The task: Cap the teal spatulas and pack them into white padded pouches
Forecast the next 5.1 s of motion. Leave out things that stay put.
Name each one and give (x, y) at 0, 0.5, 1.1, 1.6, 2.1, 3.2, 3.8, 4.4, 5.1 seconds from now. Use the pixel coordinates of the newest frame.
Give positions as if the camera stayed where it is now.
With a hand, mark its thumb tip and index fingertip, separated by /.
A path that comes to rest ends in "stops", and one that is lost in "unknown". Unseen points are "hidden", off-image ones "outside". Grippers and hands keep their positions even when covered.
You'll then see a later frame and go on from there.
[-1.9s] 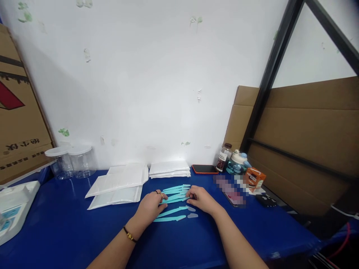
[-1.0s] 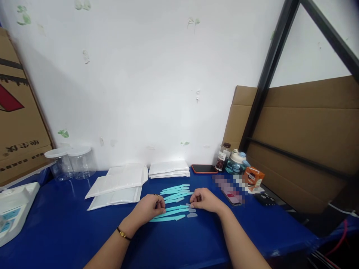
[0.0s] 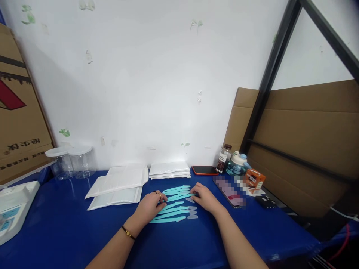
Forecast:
left hand: (165, 203)/(167, 202) (163, 205)/(163, 209) (161, 200)/(161, 201) (161, 199)/(161, 201) (163, 196)/(163, 198) (161, 199)/(161, 202) (167, 191)/(167, 192) (161, 190)/(161, 190) (161, 193)/(161, 194)
right hand: (192, 197)/(191, 196) (189, 205)/(189, 204) (187, 198)/(187, 197) (191, 194)/(192, 195) (189, 197)/(190, 197) (191, 198)/(192, 199) (186, 191)/(186, 190) (193, 191)/(194, 192) (189, 193)/(188, 193)

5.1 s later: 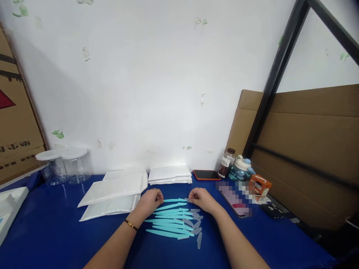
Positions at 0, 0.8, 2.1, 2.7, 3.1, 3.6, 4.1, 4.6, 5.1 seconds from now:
left hand: (161, 201)/(161, 202) (165, 204)/(163, 205) (167, 200)/(167, 199) (167, 204)/(167, 205) (169, 205)/(168, 205) (168, 207)/(167, 208) (166, 206)/(165, 207) (166, 202)/(166, 200) (166, 209)/(164, 211)
right hand: (191, 201)/(190, 201) (194, 201)/(193, 200) (189, 201)/(188, 200) (190, 202)/(190, 202) (186, 203)/(185, 202) (193, 210)/(193, 209) (195, 205)/(191, 198) (190, 204)/(189, 200) (194, 211)/(195, 210)

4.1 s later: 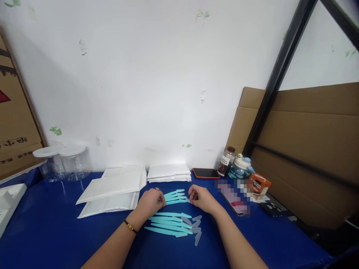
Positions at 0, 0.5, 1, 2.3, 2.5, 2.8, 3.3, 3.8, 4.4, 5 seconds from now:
left hand: (164, 204)/(163, 204) (164, 200)/(164, 198) (165, 207)/(163, 208) (164, 207)/(162, 209) (163, 207)/(161, 210) (163, 208)/(162, 210) (164, 209)/(162, 211) (167, 205)/(167, 205) (167, 212)/(164, 212) (167, 215)/(165, 214)
right hand: (194, 203)/(190, 196) (189, 202)/(188, 198) (193, 209)/(193, 208) (189, 216)/(187, 215) (186, 218)/(185, 215) (189, 211)/(187, 212) (187, 212)/(186, 209) (183, 212)/(182, 208) (192, 209)/(191, 208) (189, 214)/(187, 212)

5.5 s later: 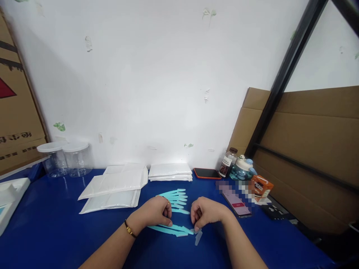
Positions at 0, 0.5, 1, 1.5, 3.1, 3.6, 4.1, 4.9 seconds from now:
bunch of teal spatulas: (176, 199) (176, 199) (176, 199) (176, 199) (178, 197) (178, 212) (181, 198) (192, 197)
teal spatula: (167, 231) (167, 231) (167, 231) (174, 229) hidden hidden hidden hidden
teal spatula: (171, 226) (172, 216) (176, 215) (176, 215) hidden hidden hidden hidden
clear plastic cap: (198, 238) (198, 238) (198, 238) (192, 228) hidden hidden hidden hidden
clear plastic cap: (196, 231) (187, 215) hidden hidden hidden hidden hidden hidden
left hand: (170, 225)/(168, 219) (168, 219)/(165, 216) (170, 229)/(169, 217) (167, 229)/(169, 230) (175, 203)/(176, 197) (188, 201)/(188, 192) unknown
right hand: (196, 232)/(195, 224) (193, 220)/(190, 216) (198, 231)/(194, 221) (197, 230)/(194, 232) (201, 205)/(198, 202) (173, 190)/(169, 178) (171, 197)/(170, 188) (185, 188)/(184, 186)

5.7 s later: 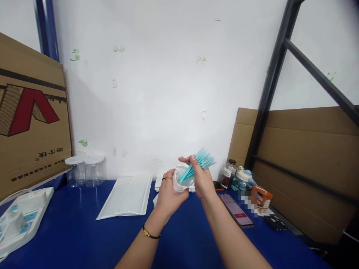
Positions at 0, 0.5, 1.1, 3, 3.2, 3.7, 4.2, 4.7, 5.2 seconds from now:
bunch of teal spatulas: (196, 166) (185, 170) (184, 177) hidden hidden hidden hidden hidden hidden
white padded pouch: (175, 185) (170, 190) (176, 188) (182, 242) (182, 243) (182, 243) (176, 225) (174, 178) (179, 175)
left hand: (184, 188)/(178, 170) (182, 188)/(173, 173) (184, 185)/(175, 170) outside outside outside (160, 248)/(161, 220) (147, 206)/(136, 188) (133, 192)/(136, 182)
right hand: (193, 156)/(187, 158) (174, 175)/(174, 167) (181, 160)/(173, 163) outside (199, 265)/(200, 267) outside (195, 227)/(189, 221) (190, 174)/(191, 177) (195, 178)/(195, 174)

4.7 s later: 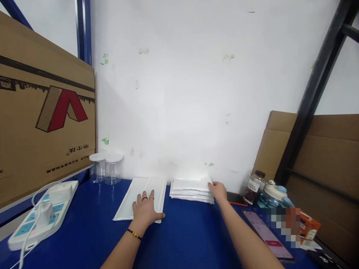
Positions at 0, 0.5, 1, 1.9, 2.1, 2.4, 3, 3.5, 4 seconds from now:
white padded pouch: (191, 184) (198, 182) stops
white padded pouch: (154, 194) (153, 197) (184, 206) (195, 187) (184, 188) (161, 189) (176, 191) (172, 197) (170, 202)
bunch of teal spatulas: hidden hidden hidden (230, 218) (226, 213) (222, 216) (215, 222) (235, 222) (235, 222)
left hand: (163, 212)/(152, 190) (150, 196)/(152, 184) (158, 190)/(176, 202) (197, 182)/(192, 171) (181, 179)/(178, 171) (157, 180)/(158, 175) (172, 181)/(173, 174) (153, 186)/(157, 180) (155, 189)/(160, 181)
right hand: (209, 182)/(210, 185) (218, 189)/(216, 184) (212, 200)/(207, 203) (208, 201)/(207, 208) (213, 199)/(213, 209) (222, 202)/(222, 211) (207, 207)/(208, 212) (198, 214)/(196, 211) (189, 224)/(185, 218)

